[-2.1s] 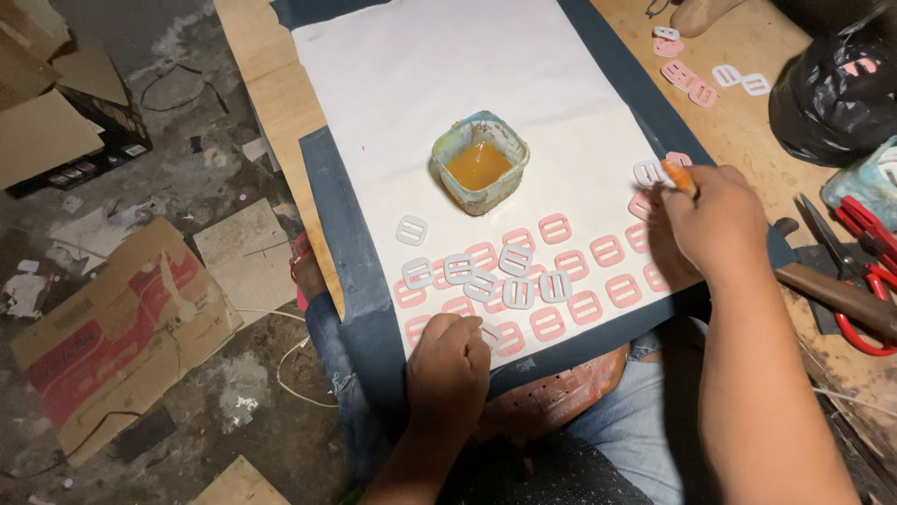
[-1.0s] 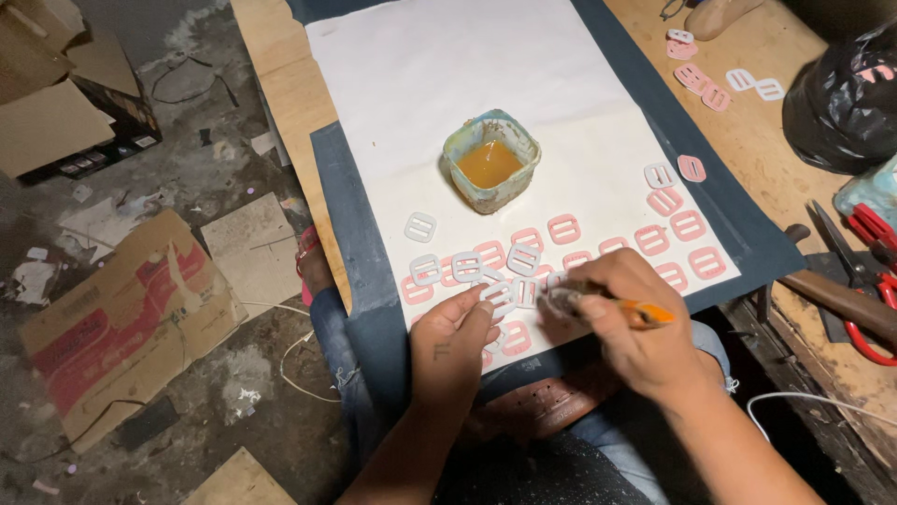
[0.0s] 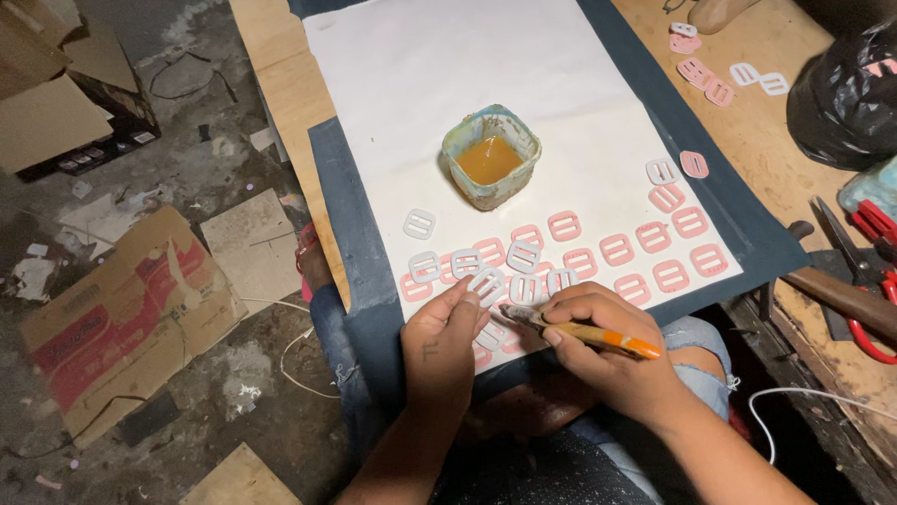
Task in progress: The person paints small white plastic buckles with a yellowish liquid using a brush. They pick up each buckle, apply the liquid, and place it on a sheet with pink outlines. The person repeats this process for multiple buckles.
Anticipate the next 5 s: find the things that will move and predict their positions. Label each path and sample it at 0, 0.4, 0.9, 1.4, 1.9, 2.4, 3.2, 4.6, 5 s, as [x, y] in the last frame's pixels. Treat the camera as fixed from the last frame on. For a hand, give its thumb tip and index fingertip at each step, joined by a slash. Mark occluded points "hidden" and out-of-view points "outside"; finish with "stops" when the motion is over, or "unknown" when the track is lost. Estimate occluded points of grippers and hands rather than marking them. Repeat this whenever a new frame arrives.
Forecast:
orange-handled brush: [586, 332] [585, 322] [715, 170] [686, 187] [610, 326] [602, 300] [607, 313] [679, 195] [704, 149]
white and pink buckle: [486, 286] [485, 289] [543, 325] [530, 320] stops
white and pink buckle: [666, 196] [666, 196] [666, 196] [599, 242] [523, 293] [508, 290] [503, 294] [650, 229] [648, 227]
left hand: [473, 294]/[481, 275] [470, 299]/[478, 282] [521, 330]/[525, 318] [508, 323]/[513, 311] [505, 308]/[507, 284] [501, 312]/[500, 289] [491, 302]/[494, 286] [505, 328]/[505, 294] [500, 326]/[503, 298]
right hand: [547, 336]/[548, 319] [556, 322]/[558, 305] [711, 183]/[717, 164] [654, 205]/[681, 196] [566, 312]/[557, 292] [570, 304]/[571, 288] [575, 311]/[576, 298] [676, 223]/[672, 210] [694, 170]/[701, 154]

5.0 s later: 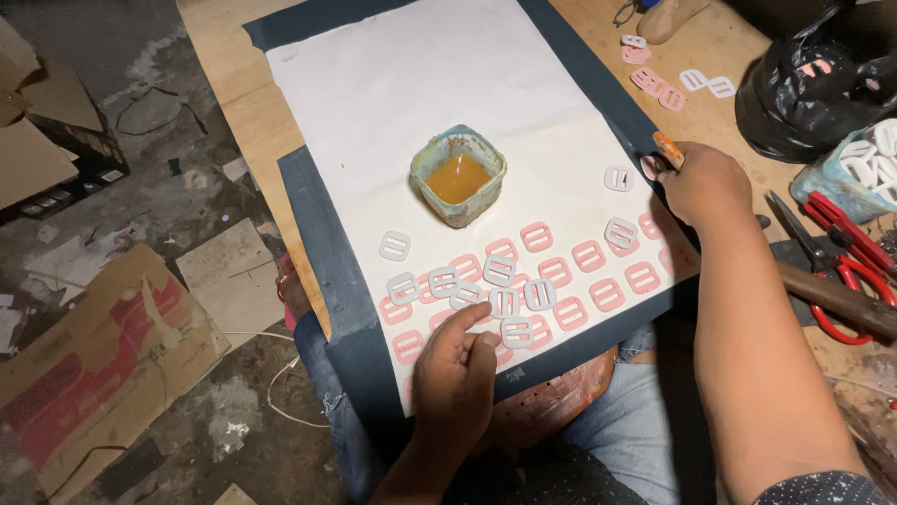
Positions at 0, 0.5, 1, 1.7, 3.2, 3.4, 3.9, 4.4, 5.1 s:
orange-handled brush: [669, 151] [554, 285] [512, 129] [525, 166] [544, 302] [568, 286] [636, 161] [623, 198] [573, 277]
white and pink buckle: [650, 167] [517, 281] [458, 304] [441, 291] [461, 288] [476, 294] [550, 246] [540, 240] [540, 240]
white and pink buckle: [618, 178] [618, 178] [618, 178] [618, 178] [618, 178] [618, 178] [617, 178] [575, 214] [498, 293]
left hand: [489, 340]/[490, 311] [490, 311]/[504, 293] [448, 324]/[446, 297] [435, 311]/[433, 292] [447, 304]/[447, 288] [460, 301]/[464, 286] [529, 247]/[531, 237] [533, 265]/[522, 233] [495, 309]/[495, 291]
right hand: [661, 173]/[666, 156] [545, 288]/[537, 276] [483, 145]/[492, 138] [504, 191]/[507, 178] [520, 315]/[520, 305] [539, 303]/[535, 285] [634, 173]/[635, 155] [595, 222]/[596, 210] [549, 291]/[543, 279]

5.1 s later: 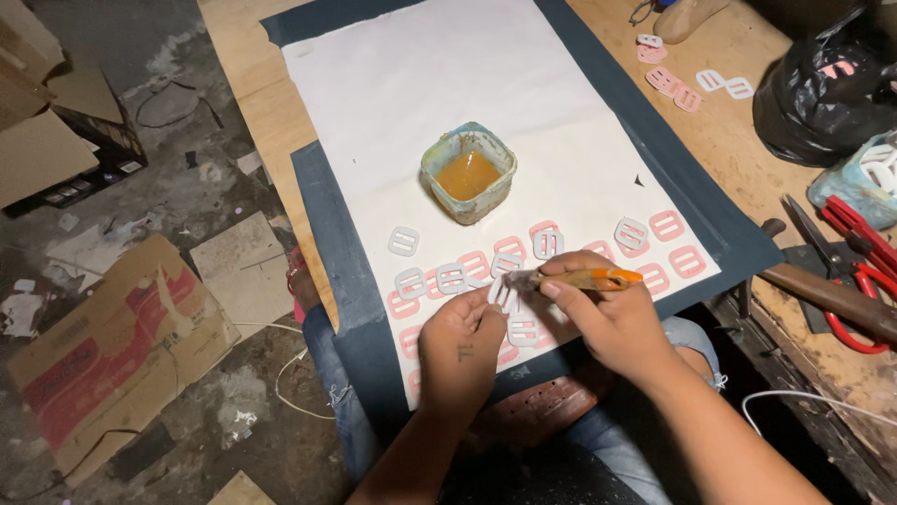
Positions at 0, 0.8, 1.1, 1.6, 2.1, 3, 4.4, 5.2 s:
orange-handled brush: [577, 279] [570, 306] [579, 267] [545, 164] [616, 121] [621, 112] stops
small square plastic tub: [468, 173] [468, 173] [468, 173] [473, 166] [532, 114] [550, 106] stops
white and pink buckle: [502, 293] [492, 287] [494, 297] [451, 207] [509, 148] [500, 222] stops
white and pink buckle: [402, 240] [402, 240] [402, 240] [402, 240] [402, 240] [412, 236] [455, 192] [455, 192]
left hand: [498, 309]/[499, 291] [476, 301]/[479, 287] [479, 308]/[484, 293] [432, 202]/[442, 197] [493, 136]/[503, 132] [405, 234]/[405, 218] [372, 229]/[332, 195] [326, 443]/[317, 429]
right hand: [553, 292]/[547, 280] [548, 316]/[542, 298] [561, 277]/[558, 266] [535, 140]/[513, 155] [638, 64]/[608, 92] [547, 190]/[539, 189] [468, 254]/[469, 242] [552, 382]/[553, 386]

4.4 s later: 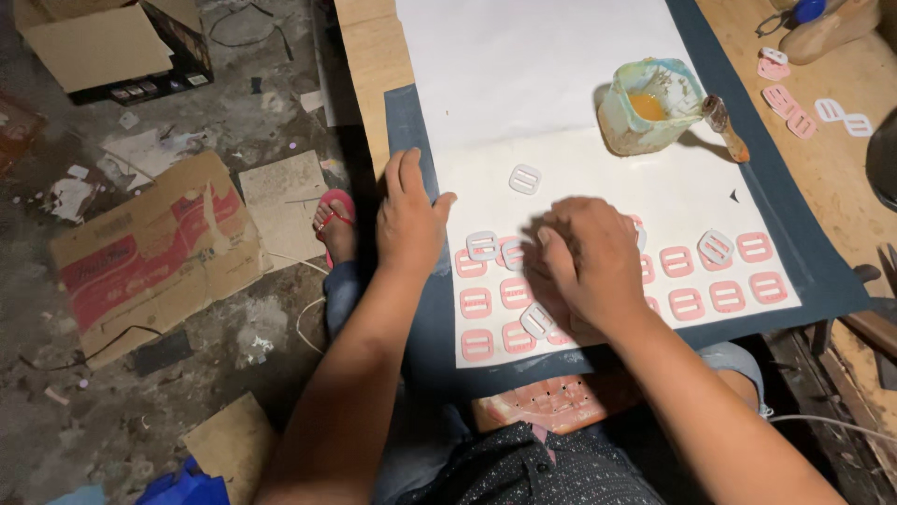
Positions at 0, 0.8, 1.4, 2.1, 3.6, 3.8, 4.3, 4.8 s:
white and pink buckle: [482, 245] [482, 245] [482, 245] [482, 245] [467, 221] stops
left hand: [449, 191]/[418, 148] [358, 390]/[351, 375] [392, 424]/[390, 405] [425, 259]/[405, 233] [437, 230]/[443, 215] stops
right hand: [550, 237]/[556, 225] [588, 385]/[587, 389] [583, 396]/[580, 392] [519, 299]/[518, 281] [479, 210]/[476, 210] stops

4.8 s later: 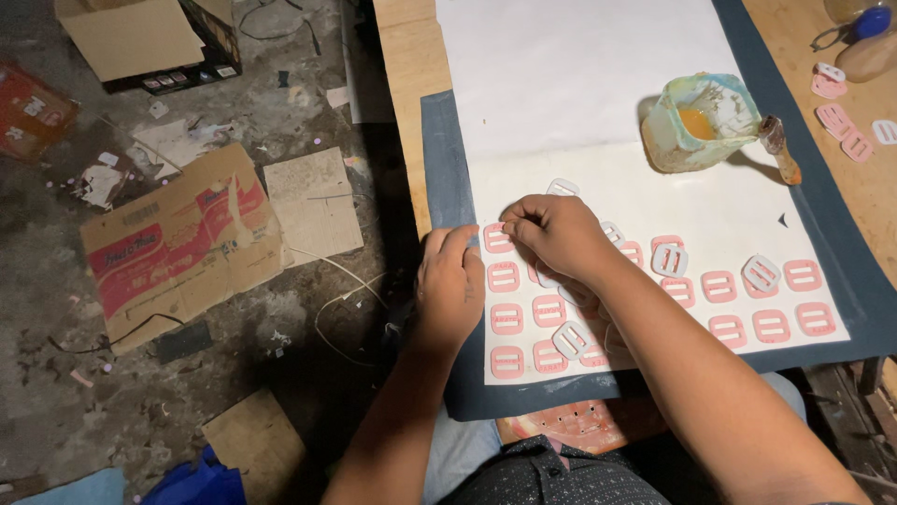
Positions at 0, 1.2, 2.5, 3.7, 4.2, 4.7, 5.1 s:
white and pink buckle: [562, 188] [562, 188] [562, 188] [558, 195] [566, 199] [566, 219] [583, 207]
white and pink buckle: hidden [554, 263] [539, 228] stops
left hand: [471, 250]/[474, 230] [508, 253]/[508, 240] [499, 253]/[499, 229] [533, 247]/[533, 231] [530, 243]/[531, 226] [558, 227]/[556, 205] [543, 247]/[542, 214]
right hand: [510, 225]/[505, 227] [574, 274]/[573, 269] [551, 220]/[564, 213] [577, 184]/[590, 189] [578, 204]/[592, 199] [593, 230]/[593, 224] [606, 211]/[603, 194]

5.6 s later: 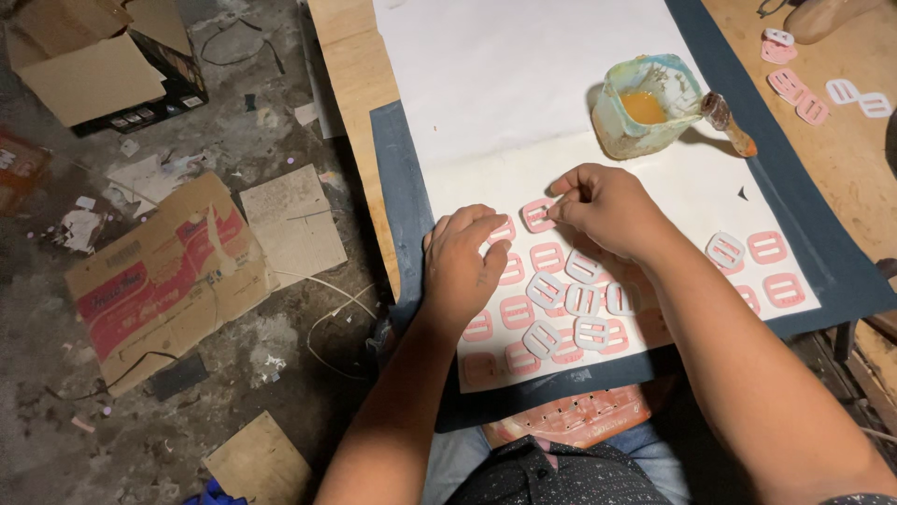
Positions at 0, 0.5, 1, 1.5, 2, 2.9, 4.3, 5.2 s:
orange-handled brush: [730, 125] [730, 125] [730, 125] [730, 125] [730, 125] [730, 125] [730, 125] [738, 66]
white and pink buckle: [502, 229] [502, 229] [502, 229] [502, 229] [502, 229] [498, 203] [528, 253] [524, 279]
left hand: [502, 245]/[504, 219] [496, 247]/[519, 218] [497, 248]/[518, 219] [498, 249]/[519, 218] [498, 241]/[499, 219] [469, 228]/[466, 194] [504, 264]/[520, 242] [508, 284]/[516, 270]
right hand: [556, 213]/[557, 197] [549, 216]/[563, 199] [550, 217]/[564, 204] [547, 217]/[557, 212] [531, 232]/[526, 224] [511, 204]/[506, 196] [673, 189]/[663, 182] [695, 80]/[702, 75]

